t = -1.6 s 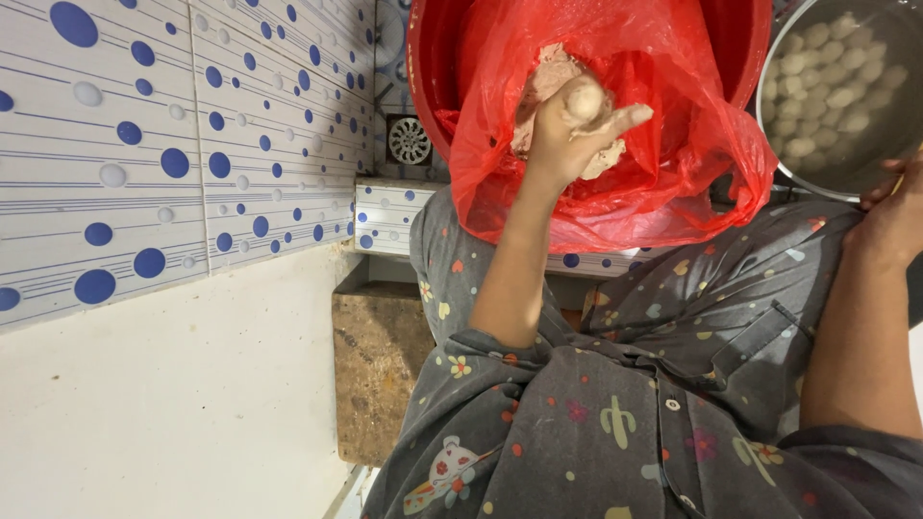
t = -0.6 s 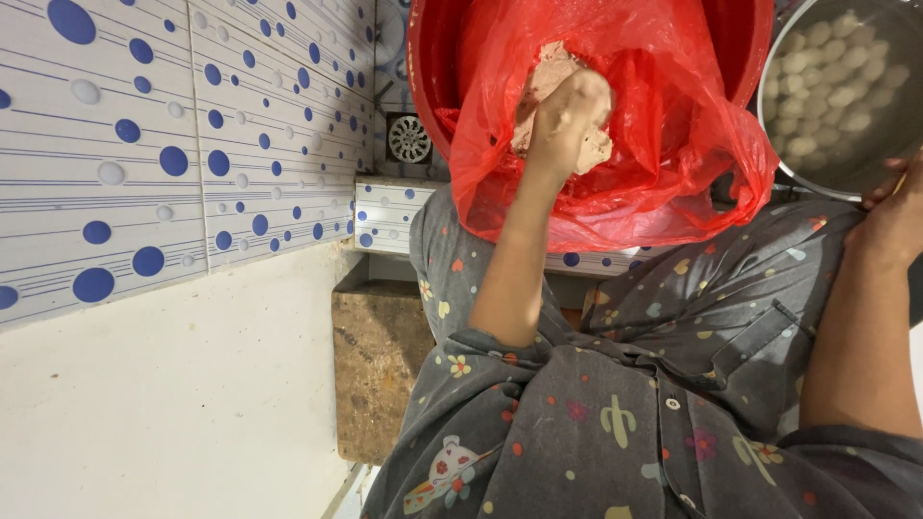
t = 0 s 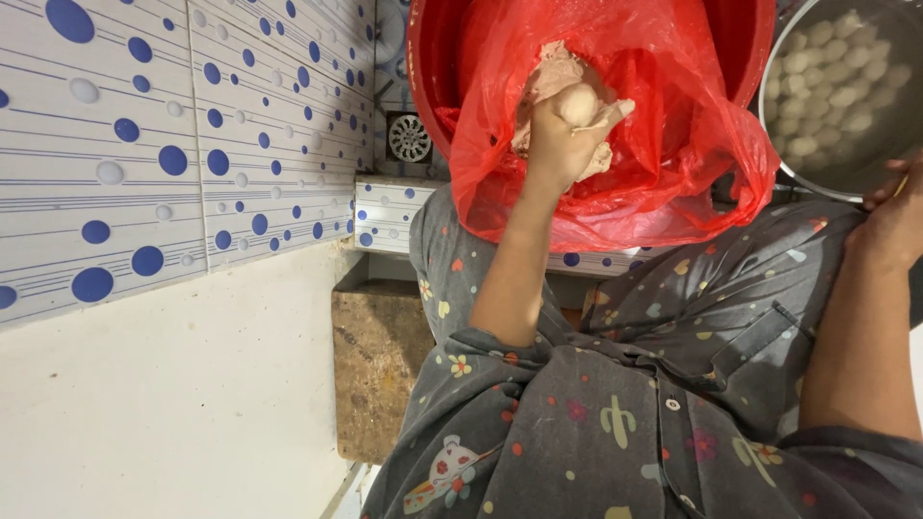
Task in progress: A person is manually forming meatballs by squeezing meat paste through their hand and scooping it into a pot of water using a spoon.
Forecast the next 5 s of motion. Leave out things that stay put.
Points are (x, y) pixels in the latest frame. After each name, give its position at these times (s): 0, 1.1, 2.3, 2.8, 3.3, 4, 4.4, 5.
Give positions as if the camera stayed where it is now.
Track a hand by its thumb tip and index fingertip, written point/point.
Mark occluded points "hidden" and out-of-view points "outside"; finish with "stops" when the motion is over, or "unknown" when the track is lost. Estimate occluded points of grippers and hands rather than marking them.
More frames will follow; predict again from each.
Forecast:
gold metal spoon: (916, 161) (637, 74) (872, 109) (852, 99) (862, 79) (871, 80) (901, 79) outside
handful of pink meat paste: (586, 138) (577, 112) (574, 106) (558, 95) (543, 96) (568, 108) (576, 112) (575, 126)
pale round meatball: (578, 105) (578, 86) (841, 100) hidden hidden hidden hidden hidden
left hand: (626, 112)/(604, 111) (629, 92)/(614, 80) (591, 96)/(580, 107) (579, 101)/(561, 90) (547, 142)/(546, 121) (587, 125)/(582, 95) (587, 91)/(577, 87) (616, 105)/(580, 76)
right hand: (915, 156)/(895, 170) (697, 136)/(676, 109) (893, 141)/(887, 127) (872, 139)/(859, 130) (866, 134)/(863, 118) (875, 130)/(869, 116) (894, 134)/(888, 116) (914, 134)/(906, 114)

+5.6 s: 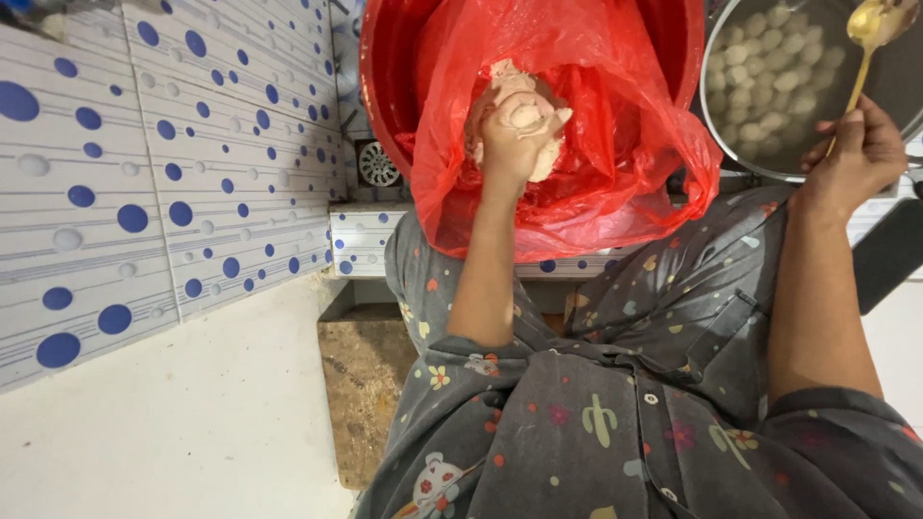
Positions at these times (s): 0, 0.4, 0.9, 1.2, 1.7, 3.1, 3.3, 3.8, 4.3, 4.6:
gold metal spoon: (867, 59) (862, 61) (857, 71) (857, 70) (857, 70) (853, 62) (816, 38) (566, 94) (561, 117) (607, 135)
handful of pink meat paste: (532, 138) (537, 141) (538, 147) (534, 148) (538, 150) (531, 147) (529, 151) (530, 152) (526, 131) (522, 122)
pale round meatball: hidden hidden (528, 116) (523, 115) (530, 118) (522, 111) (519, 116) (514, 117) (536, 116) (575, 119)
left hand: (566, 116)/(546, 114) (560, 116)/(548, 111) (568, 121)/(552, 107) (572, 116)/(549, 124) (575, 120)/(558, 97) (557, 111)/(550, 119) (560, 112)/(553, 107) (567, 117)/(548, 114) (552, 120)/(550, 120) (543, 124)/(554, 115)
right hand: (856, 110)/(850, 94) (856, 112)/(849, 94) (854, 110)/(858, 89) (851, 111)/(849, 90) (852, 110)/(853, 86) (857, 111)/(839, 96) (825, 110)/(807, 103) (641, 149)/(617, 128) (619, 160)/(600, 144) (667, 158)/(653, 154)

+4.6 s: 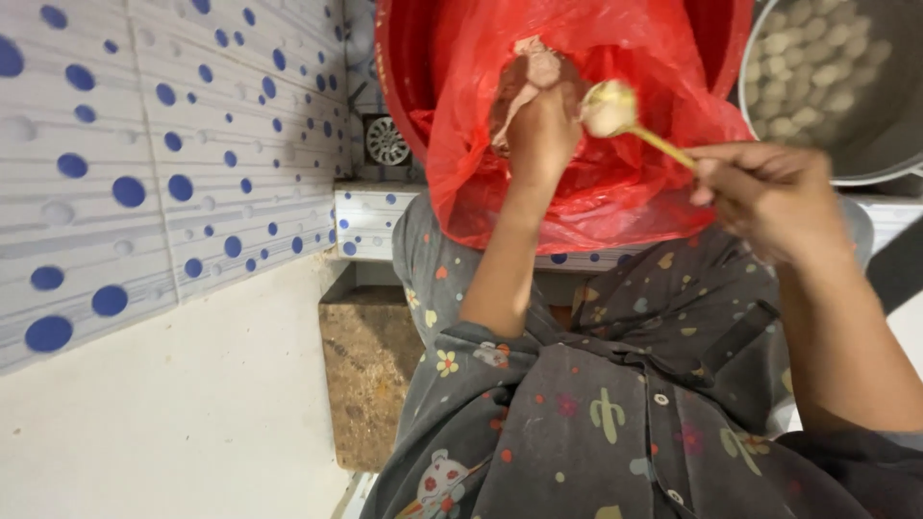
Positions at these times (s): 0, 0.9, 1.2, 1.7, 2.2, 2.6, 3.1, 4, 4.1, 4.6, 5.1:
gold metal spoon: (642, 133) (850, 83) (896, 42) (612, 158) (639, 169) (891, 97) stops
handful of pink meat paste: (545, 111) (554, 107) (556, 120) (562, 122) (558, 109) (548, 121) (549, 130) (557, 126) (557, 129) (551, 137) (558, 144)
left hand: (568, 113)/(580, 105) (578, 99)/(556, 125) (588, 86)/(549, 117) (574, 87)/(563, 78) (572, 92)/(564, 82) (579, 102)/(549, 90) (545, 101)/(543, 100) (592, 104)/(577, 107) (584, 99)/(576, 118) (591, 111)/(573, 113) (596, 109)/(591, 101)
right hand: (705, 161)/(690, 155) (879, 112)/(866, 100) (894, 76)/(895, 69) (663, 190)/(646, 181) (696, 200)/(674, 187) (888, 157)/(885, 141) (880, 158)/(877, 142) stops

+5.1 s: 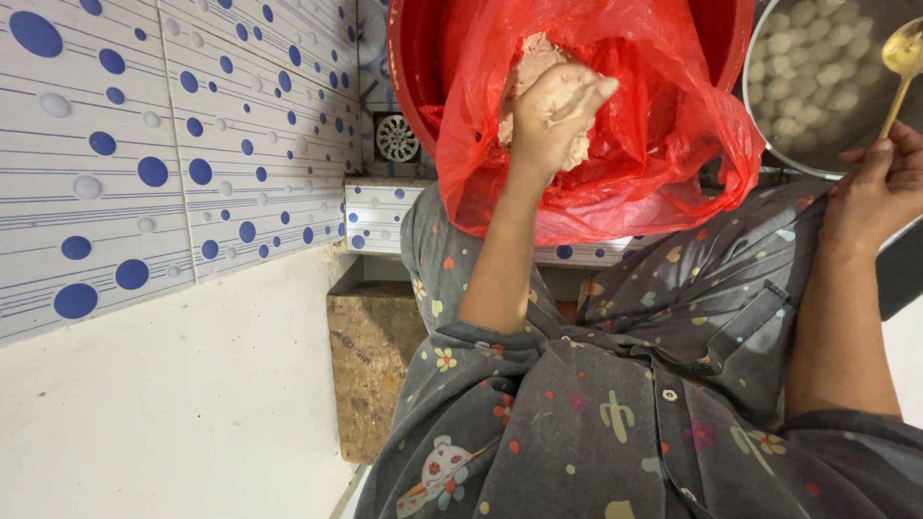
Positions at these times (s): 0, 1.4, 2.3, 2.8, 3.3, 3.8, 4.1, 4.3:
gold metal spoon: (904, 85) (906, 83) (715, 57) (600, 104) (667, 117) (855, 82) (880, 44) (861, 34)
handful of pink meat paste: (567, 127) (569, 129) (573, 136) (561, 131) (556, 104) (563, 105) (565, 104) (568, 113)
pale round meatball: (561, 99) (560, 100) (571, 103) (559, 98) (635, 95) (829, 77) hidden hidden
left hand: (605, 92)/(600, 84) (611, 102)/(591, 100) (620, 111)/(591, 109) (592, 111)/(583, 99) (574, 111)/(572, 115) (587, 99)/(560, 122) (595, 90)/(558, 119) (606, 82)/(560, 116)
right hand: (891, 141)/(884, 126) (892, 140)/(884, 124) (767, 132)/(755, 108) (657, 161)/(638, 135) (729, 151)/(712, 148) (877, 110)/(871, 99) (906, 85)/(887, 69) (880, 78)/(875, 71)

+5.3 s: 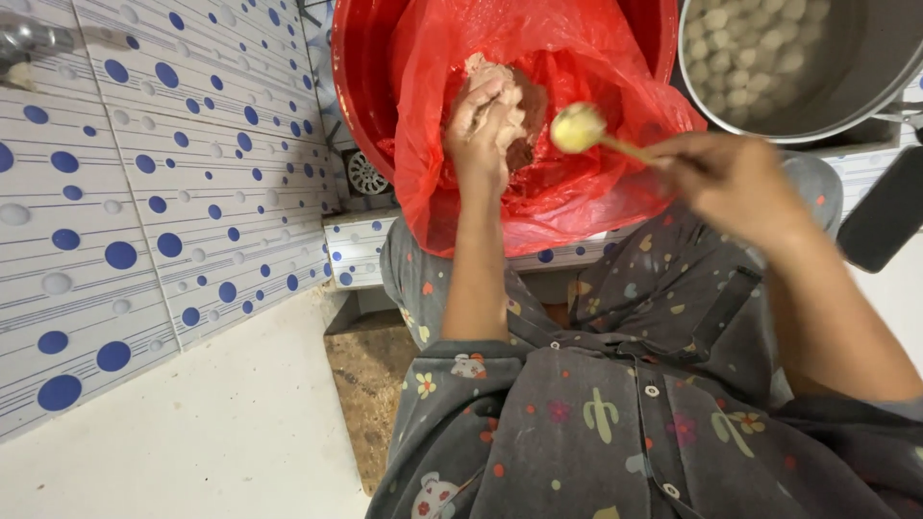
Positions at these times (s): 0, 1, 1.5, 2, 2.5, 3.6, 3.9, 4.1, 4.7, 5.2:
gold metal spoon: (606, 141) (807, 35) (809, 29) (809, 31) (807, 30) (809, 27) (808, 24) (807, 21) (814, 19) (548, 87)
handful of pink meat paste: (496, 117) (505, 130) (514, 143) (511, 139) (512, 146) (516, 138) (519, 142) (523, 141) (511, 142) (516, 148)
left hand: (506, 97)/(497, 86) (510, 96)/(514, 104) (545, 113)/(528, 118) (542, 109)/(530, 108) (550, 117)/(526, 130) (533, 113)/(533, 116) (558, 121)/(534, 95) (555, 119)/(535, 107) (546, 114)/(528, 98) (548, 117)/(531, 120)
right hand: (668, 166)/(646, 156) (811, 87)/(804, 71) (812, 81)/(808, 70) (811, 84)/(806, 70) (813, 83)/(806, 72) (813, 82)/(803, 66) (812, 80)/(801, 65) (812, 81)/(803, 66) (822, 82)/(819, 54) (625, 137)/(596, 121)

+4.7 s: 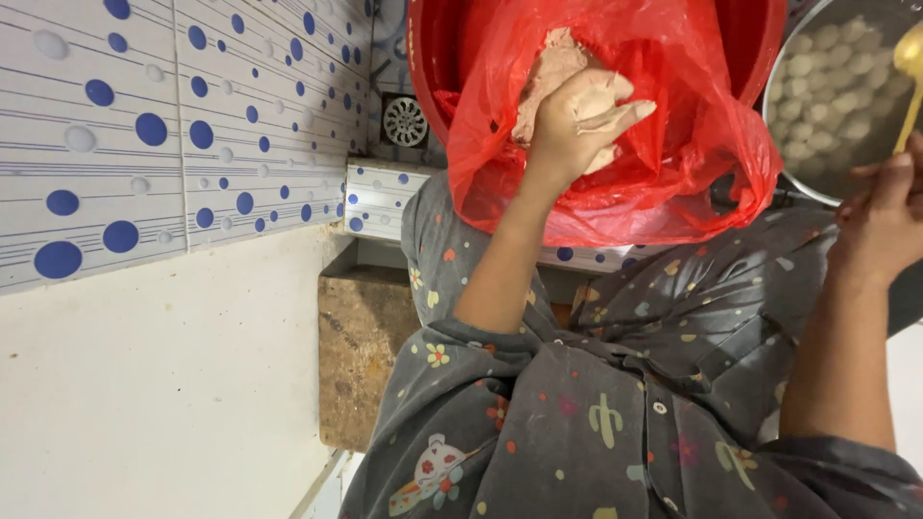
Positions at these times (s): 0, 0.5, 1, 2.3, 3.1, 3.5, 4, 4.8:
gold metal spoon: (916, 94) (663, 84) (634, 127) outside (652, 159) (670, 166) (874, 118) (883, 125)
handful of pink meat paste: (594, 131) (592, 139) (576, 121) (584, 107) (617, 115) (585, 112) (567, 120) (575, 113)
left hand: (644, 111)/(628, 90) (637, 116)/(618, 114) (598, 121)/(596, 120) (612, 100)/(590, 121) (662, 123)/(677, 110) (582, 81)/(579, 88) (613, 104)/(580, 74) (612, 108)/(591, 98)
right hand: (903, 157)/(906, 129) (725, 157)/(702, 132) (679, 181)/(667, 164) outside (700, 184)/(683, 174) (717, 202)/(702, 191) (888, 164)/(878, 151) (899, 151)/(899, 140)

